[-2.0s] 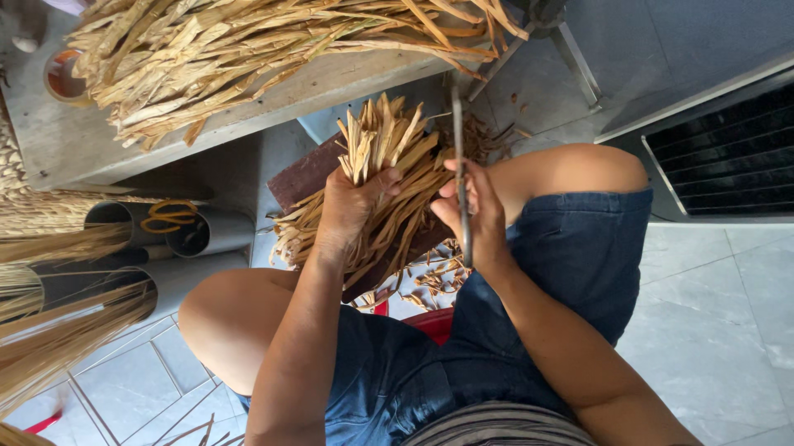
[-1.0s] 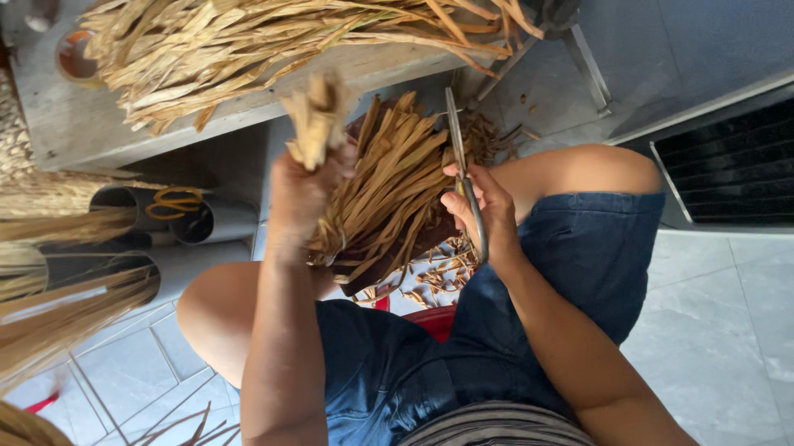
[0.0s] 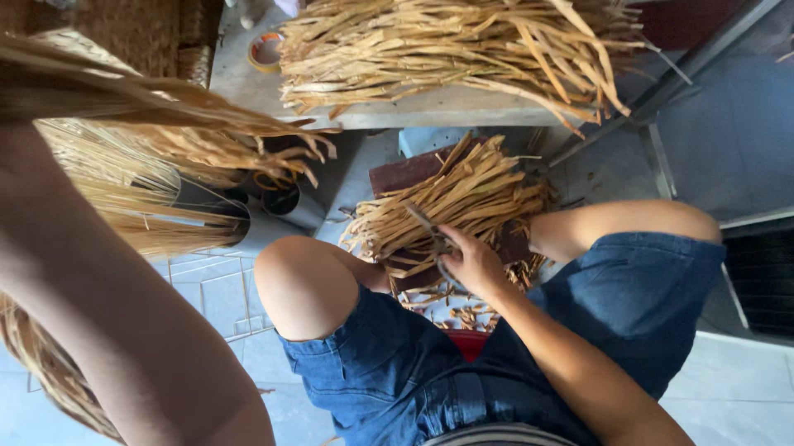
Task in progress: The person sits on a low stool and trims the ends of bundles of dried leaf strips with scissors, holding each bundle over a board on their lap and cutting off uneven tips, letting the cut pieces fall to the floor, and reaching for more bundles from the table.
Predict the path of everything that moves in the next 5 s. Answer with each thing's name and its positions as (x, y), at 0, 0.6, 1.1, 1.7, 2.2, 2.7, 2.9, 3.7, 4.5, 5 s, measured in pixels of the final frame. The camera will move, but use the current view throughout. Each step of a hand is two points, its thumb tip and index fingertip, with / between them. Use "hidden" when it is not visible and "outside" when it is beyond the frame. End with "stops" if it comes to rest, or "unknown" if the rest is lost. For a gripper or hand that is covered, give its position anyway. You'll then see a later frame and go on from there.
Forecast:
large metal scissors: (435, 235) (489, 130) (536, 94) (573, 199) (562, 191) (531, 208) (532, 209) (518, 203) (535, 201) (590, 200)
bundle of dried leaf strips: (136, 109) (267, 23) (421, 47) hidden hidden hidden hidden hidden hidden hidden
bundle of dried leaf strips: hidden hidden hidden hidden (479, 180) (486, 164) (488, 169) (511, 174) (524, 179) (484, 196)
left hand: outside (66, 0)/outside (309, 47)/(305, 54) (462, 187)/(461, 188) (467, 185)/(462, 187) (469, 175)/(467, 168) (468, 180)/(467, 172) (501, 190)/(500, 183) (516, 195)/(514, 187) (490, 213)/(488, 207)
right hand: (440, 255)/(438, 220) (499, 135)/(484, 105) (526, 92)/(521, 71) (564, 205)/(569, 178) (546, 206)/(554, 178) (507, 241)/(530, 196) (512, 239)/(531, 198) (491, 232)/(534, 189) (508, 226)/(545, 196) (558, 213)/(587, 187)

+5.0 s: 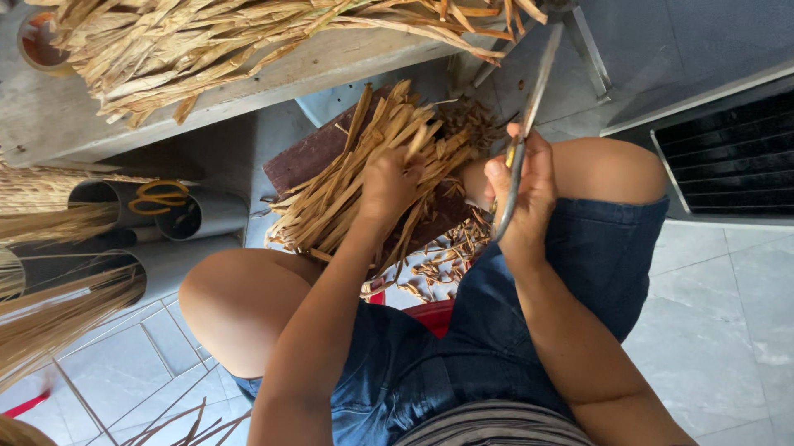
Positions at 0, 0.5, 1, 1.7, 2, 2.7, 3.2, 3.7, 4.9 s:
large metal scissors: (520, 142) (508, 143) (437, 173) (443, 169) (464, 156) (526, 146) (489, 151) (484, 154) (465, 156)
bundle of dried leaf strips: (409, 149) (388, 142) (372, 141) (406, 149) (422, 152) (384, 148) (372, 139) (361, 132) (384, 132)
left hand: (421, 167)/(418, 160) (402, 152)/(401, 148) (391, 144)/(392, 135) (430, 161)/(430, 152) (432, 165)/(424, 157) (410, 171)/(392, 157) (400, 147)/(399, 149) (375, 120)/(378, 116) (394, 140)/(399, 132)
right hand: (488, 166)/(514, 127) (480, 169)/(501, 132) (415, 211)/(443, 155) (420, 201)/(453, 150) (439, 191)/(465, 143) (496, 163)/(513, 128) (457, 176)/(480, 135) (452, 176)/(477, 134) (440, 186)/(459, 141)

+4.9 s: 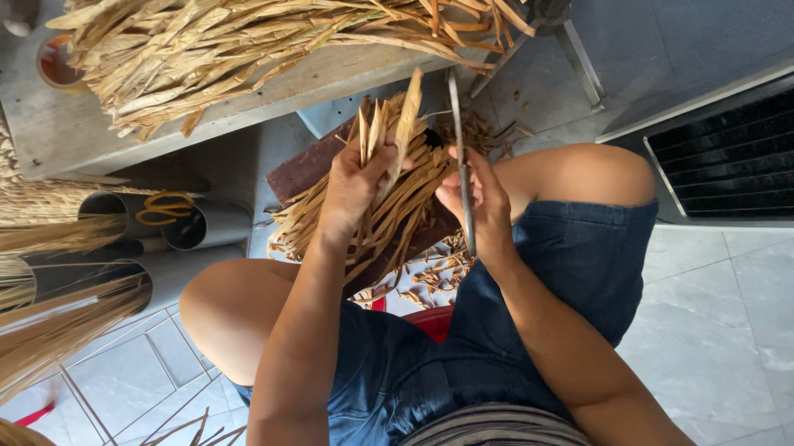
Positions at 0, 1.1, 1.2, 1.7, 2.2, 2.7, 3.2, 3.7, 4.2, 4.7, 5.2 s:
large metal scissors: (462, 164) (449, 174) (450, 175) (511, 153) (519, 153) (443, 179) (438, 176) (489, 160) (532, 148) (481, 162) (446, 169)
bundle of dried leaf strips: (382, 142) (419, 161) (419, 162) (389, 144) (406, 166) (372, 149) (391, 160) (383, 148) (429, 170) (387, 155) (397, 156)
left hand: (392, 150)/(397, 142) (430, 174)/(434, 168) (431, 177)/(437, 167) (412, 158)/(403, 155) (417, 184)/(408, 173) (386, 150)/(389, 151) (413, 166)/(419, 168) (412, 162)/(406, 156) (433, 193)/(418, 172) (402, 165)/(407, 162) (416, 169)/(418, 164)
right hand: (438, 193)/(455, 149) (422, 204)/(453, 154) (424, 204)/(450, 156) (479, 177)/(502, 142) (487, 169)/(503, 141) (420, 210)/(444, 164) (414, 208)/(434, 167) (472, 175)/(473, 147) (504, 162)/(514, 137) (448, 183)/(470, 146) (422, 200)/(449, 156)

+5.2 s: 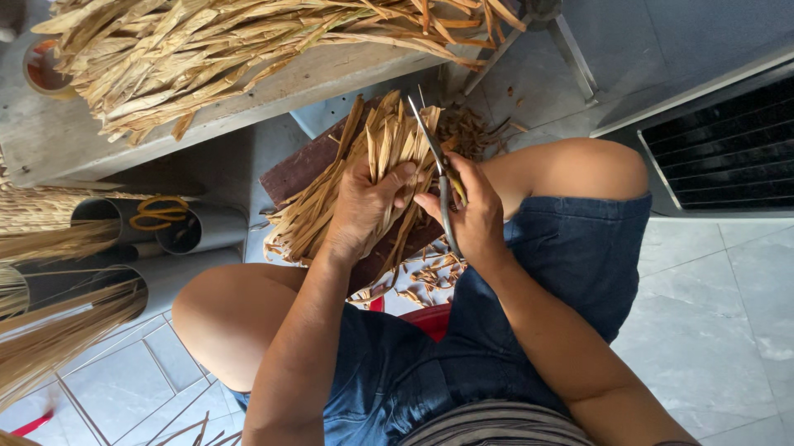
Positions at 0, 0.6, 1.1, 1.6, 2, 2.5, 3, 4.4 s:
large metal scissors: (440, 167) (474, 157) (520, 148) (513, 150) (437, 179) (421, 187) (427, 179) (480, 162)
bundle of dried leaf strips: (391, 155) (385, 150) (417, 172) (387, 167) (368, 162) (366, 165) (362, 159) (400, 170)
left hand: (410, 168)/(413, 163) (399, 158)/(404, 149) (427, 198)/(408, 187) (407, 187)/(403, 171) (384, 166)/(379, 148) (376, 160)/(388, 153) (376, 162)/(375, 151) (424, 184)/(421, 172)
right hand: (417, 198)/(444, 153) (442, 177)/(457, 151) (493, 162)/(504, 138) (486, 163)/(494, 140) (414, 208)/(428, 166) (405, 221)/(408, 180) (403, 213)/(426, 164) (441, 185)/(466, 151)

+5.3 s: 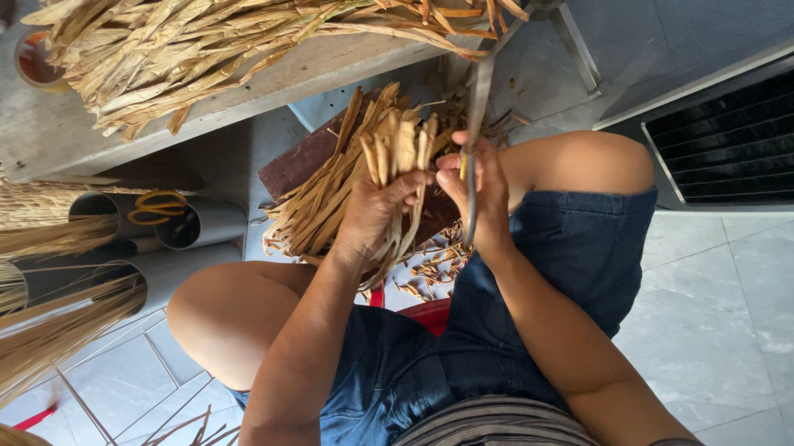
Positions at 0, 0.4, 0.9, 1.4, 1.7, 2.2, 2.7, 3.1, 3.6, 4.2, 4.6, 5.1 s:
large metal scissors: (471, 151) (431, 174) (433, 169) (500, 146) (509, 146) (504, 141) (501, 139) (454, 167) (437, 170) (499, 147) (503, 147) (461, 157)
bundle of dried leaf strips: (395, 161) (382, 159) (382, 157) (352, 150) (395, 166) (368, 168) (408, 182) (373, 160) (386, 160) (353, 150) (404, 164) (359, 147)
left hand: (420, 178)/(418, 169) (404, 166)/(404, 159) (407, 166)/(409, 158) (381, 150)/(372, 143) (405, 182)/(389, 172) (385, 188)/(380, 181) (430, 195)/(434, 188) (387, 162)/(392, 156) (406, 168)/(410, 162) (373, 150)/(364, 151) (399, 170)/(397, 161) (378, 157)/(378, 147)
right hand: (440, 173)/(459, 135) (407, 205)/(430, 158) (410, 203)/(433, 162) (470, 160)/(481, 139) (483, 152)/(490, 134) (461, 161)/(487, 129) (458, 165)/(483, 128) (426, 192)/(450, 146) (414, 196)/(434, 158) (471, 160)/(480, 141) (477, 158)/(481, 140) (434, 179)/(449, 148)

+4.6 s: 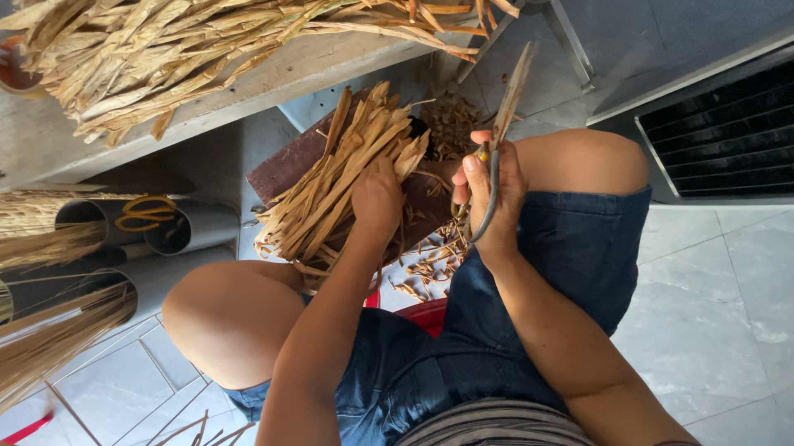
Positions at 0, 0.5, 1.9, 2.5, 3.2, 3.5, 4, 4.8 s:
large metal scissors: (495, 146) (454, 156) (454, 163) (479, 151) (499, 137) (464, 153) (424, 167) (420, 173)
bundle of dried leaf strips: (397, 164) (350, 148) (328, 145) (372, 154) (369, 173) (355, 159) (367, 160) (367, 157)
left hand: (392, 169)/(390, 161) (369, 157)/(370, 147) (360, 154)/(355, 146) (387, 176)/(371, 167) (396, 194)/(396, 175) (379, 168)/(376, 157) (390, 169)/(390, 155) (391, 163)/(395, 155)
right hand: (469, 157)/(473, 139) (427, 179)/(441, 147) (436, 188)/(439, 165) (459, 161)/(457, 144) (455, 164)/(477, 125) (440, 175)/(447, 139) (401, 201)/(425, 155) (398, 200)/(411, 161)

